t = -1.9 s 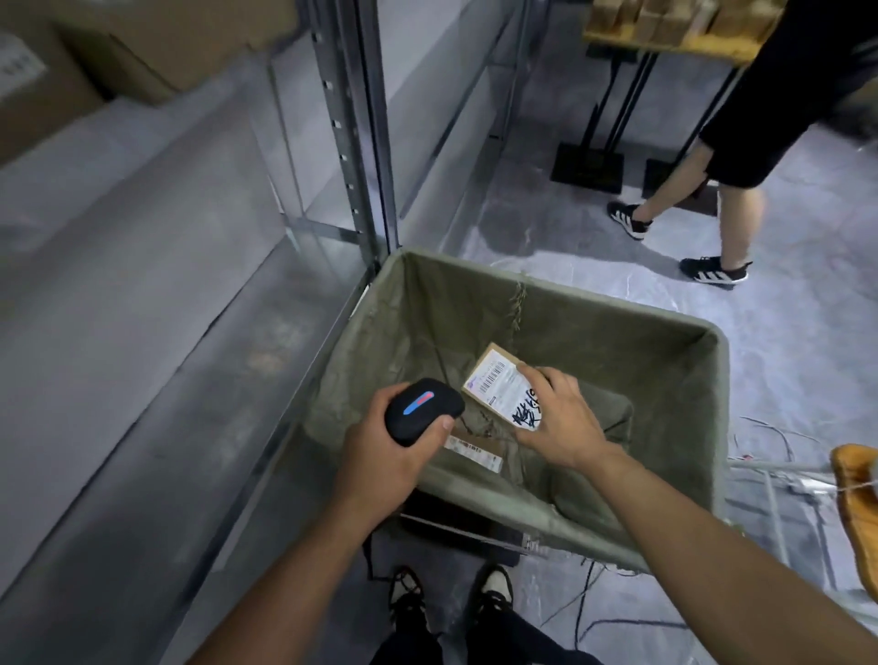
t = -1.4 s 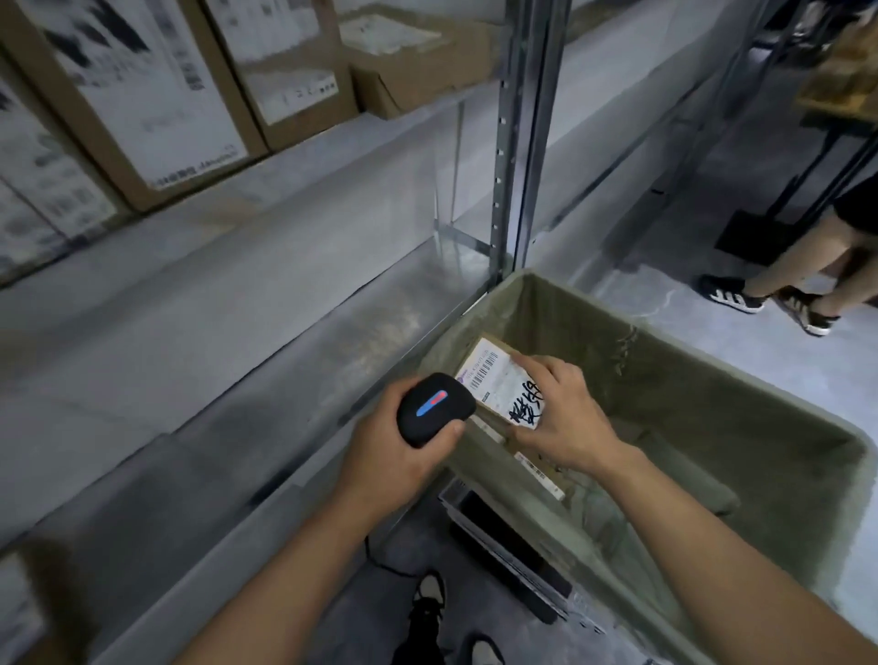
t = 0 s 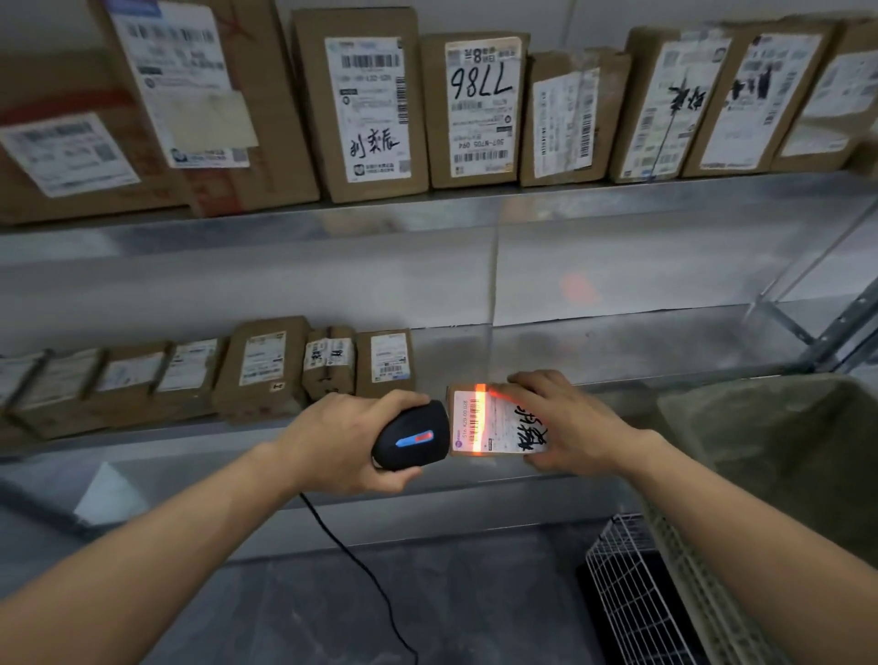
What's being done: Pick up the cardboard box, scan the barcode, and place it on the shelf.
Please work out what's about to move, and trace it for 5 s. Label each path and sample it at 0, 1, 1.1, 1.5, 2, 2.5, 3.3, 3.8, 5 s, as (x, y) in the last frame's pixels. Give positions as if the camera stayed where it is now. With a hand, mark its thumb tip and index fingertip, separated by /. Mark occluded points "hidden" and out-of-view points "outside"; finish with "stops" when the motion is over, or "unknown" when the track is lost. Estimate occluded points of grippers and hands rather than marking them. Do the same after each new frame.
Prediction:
black handheld barcode scanner: (413, 437) (350, 442) (356, 435) (371, 386) (362, 370) (375, 363) (619, 439) (769, 490) (763, 455)
small cardboard box with black handwriting on its label: (494, 420) (462, 394) (461, 384) (457, 363) (441, 353) stops
brown cardboard box with a printed label: (776, 559) (776, 559) (776, 559) (776, 559) (776, 559) (776, 559) (776, 559) (776, 559) (741, 547)
left hand: (416, 470)/(423, 394) (368, 469)/(350, 412) (373, 460)/(356, 409) (393, 403)/(367, 365) (379, 384)/(359, 352) (386, 377)/(379, 349) (620, 467)/(627, 425) (770, 519)/(784, 473) (779, 472)/(763, 448)
right hand: (523, 450)/(491, 377) (460, 427)/(484, 367) (457, 410)/(485, 362) (443, 376)/(479, 348) (423, 359)/(461, 336) (444, 352)/(473, 345) (723, 514)/(764, 525) (875, 623)/outside (729, 561)/(773, 565)

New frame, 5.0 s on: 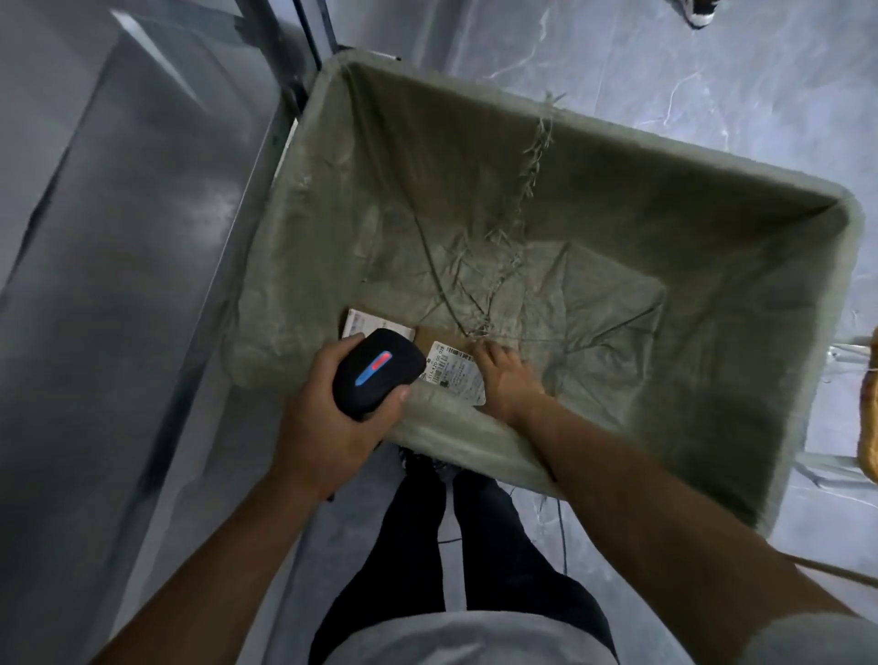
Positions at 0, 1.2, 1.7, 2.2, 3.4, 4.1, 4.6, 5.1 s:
black handheld barcode scanner: (376, 372) (346, 418) (154, 659) outside outside outside outside outside
brown cardboard box with a printed label: (450, 369) (475, 295) (357, 404) outside outside outside outside outside
left hand: (407, 392)/(368, 341) (399, 432)/(330, 390) (265, 643)/(79, 622) outside outside outside outside outside
right hand: (456, 400)/(476, 340) (495, 360)/(507, 245) (421, 449)/(392, 271) (346, 659)/(194, 523) outside outside outside outside

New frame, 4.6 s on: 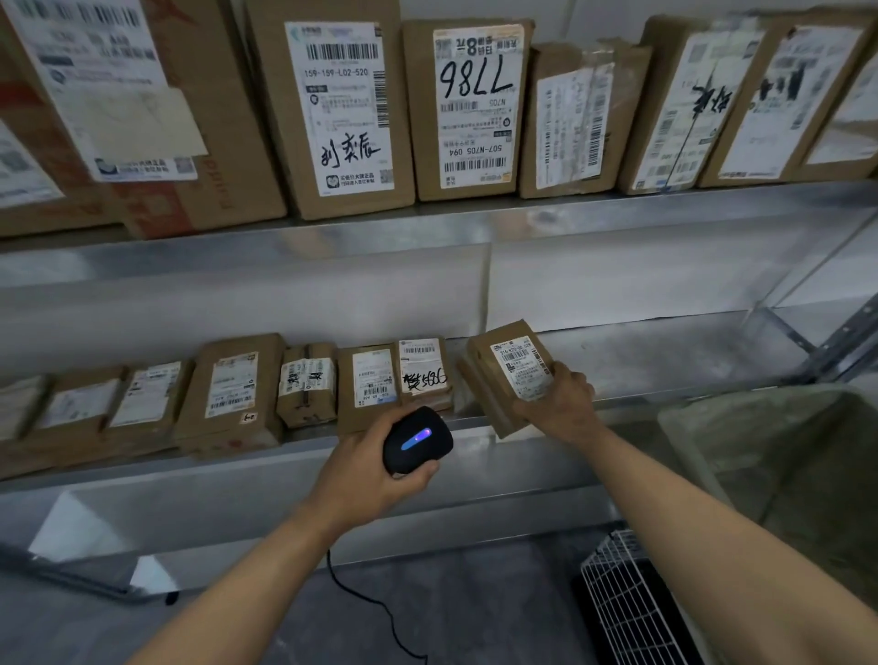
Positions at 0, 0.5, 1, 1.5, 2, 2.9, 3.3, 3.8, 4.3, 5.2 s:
black handheld barcode scanner: (416, 440) (413, 422) (417, 420) (509, 421) (686, 443) (697, 435) (714, 425) (741, 434) (790, 428) (611, 433)
brown cardboard box with a printed label: (510, 376) (499, 364) (482, 368) stops
small cardboard box with a white label covering its top: hidden hidden hidden hidden hidden (694, 498) (688, 497) (775, 493) (819, 472) (681, 433)
left hand: (436, 467)/(420, 407) (432, 444)/(415, 393) (436, 442)/(420, 392) (521, 447)/(517, 397) (697, 473)/(697, 424) (705, 454)/(701, 420) (729, 441)/(713, 413) (753, 458)/(741, 420) (800, 459)/(801, 407) (621, 468)/(614, 401)
right hand: (504, 402)/(549, 371) (483, 382)/(537, 363) (473, 384)/(511, 367) (584, 417)/(609, 382) (773, 515)/(807, 489) (693, 516)/(715, 511) (678, 507)/(711, 505) (770, 525)/(810, 500) (820, 517)/(859, 470) (709, 481)/(700, 398)

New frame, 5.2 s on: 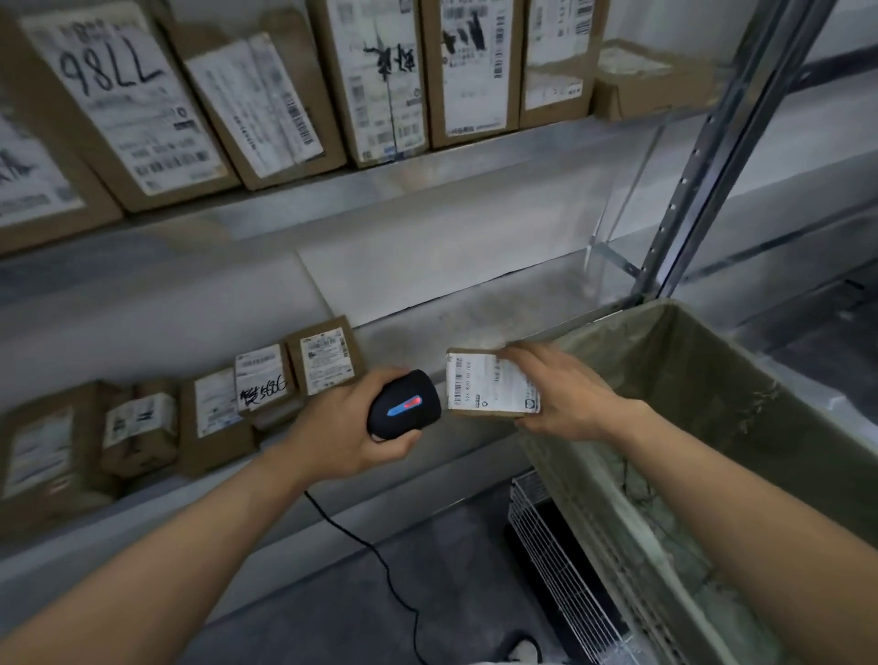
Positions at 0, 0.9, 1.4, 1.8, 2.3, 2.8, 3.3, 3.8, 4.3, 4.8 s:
black handheld barcode scanner: (403, 406) (332, 463) (296, 444) (267, 449) (238, 447) (255, 434) (248, 452) (166, 504) (119, 602) (198, 560)
small cardboard box with a white label covering its top: (491, 384) (456, 418) (432, 385) (423, 356) (403, 341) (390, 347) (398, 349) stops
left hand: (413, 437)/(405, 373) (341, 498)/(336, 418) (320, 470)/(294, 410) (289, 469)/(260, 418) (268, 462)/(235, 415) (285, 447)/(248, 405) (277, 460)/(236, 429) (193, 506)/(156, 488) (142, 596)/(118, 582) (221, 552)/(198, 555)
right hand: (518, 422)/(502, 348) (481, 450)/(451, 382) (437, 426)/(439, 354) (400, 383)/(442, 341) (373, 357)/(422, 332) (367, 354)/(404, 335) (353, 352)/(369, 320) (243, 431)/(251, 386) (200, 567)/(218, 516) (244, 560)/(255, 515)

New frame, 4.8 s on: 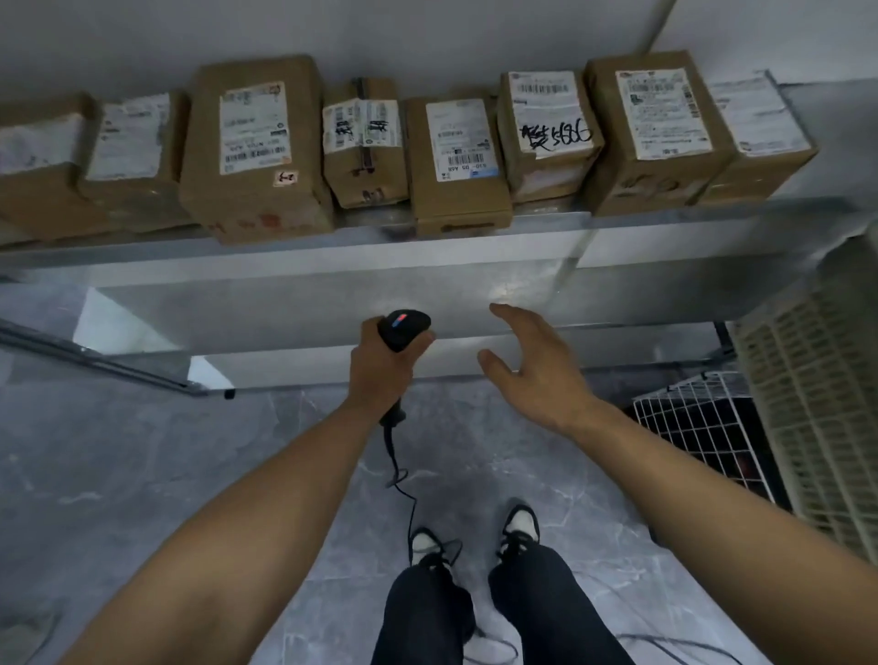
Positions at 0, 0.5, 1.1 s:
black handheld barcode scanner: (402, 330) (433, 307) (435, 287)
left hand: (434, 331)/(395, 325) (460, 295)/(424, 300) (456, 278)/(424, 285)

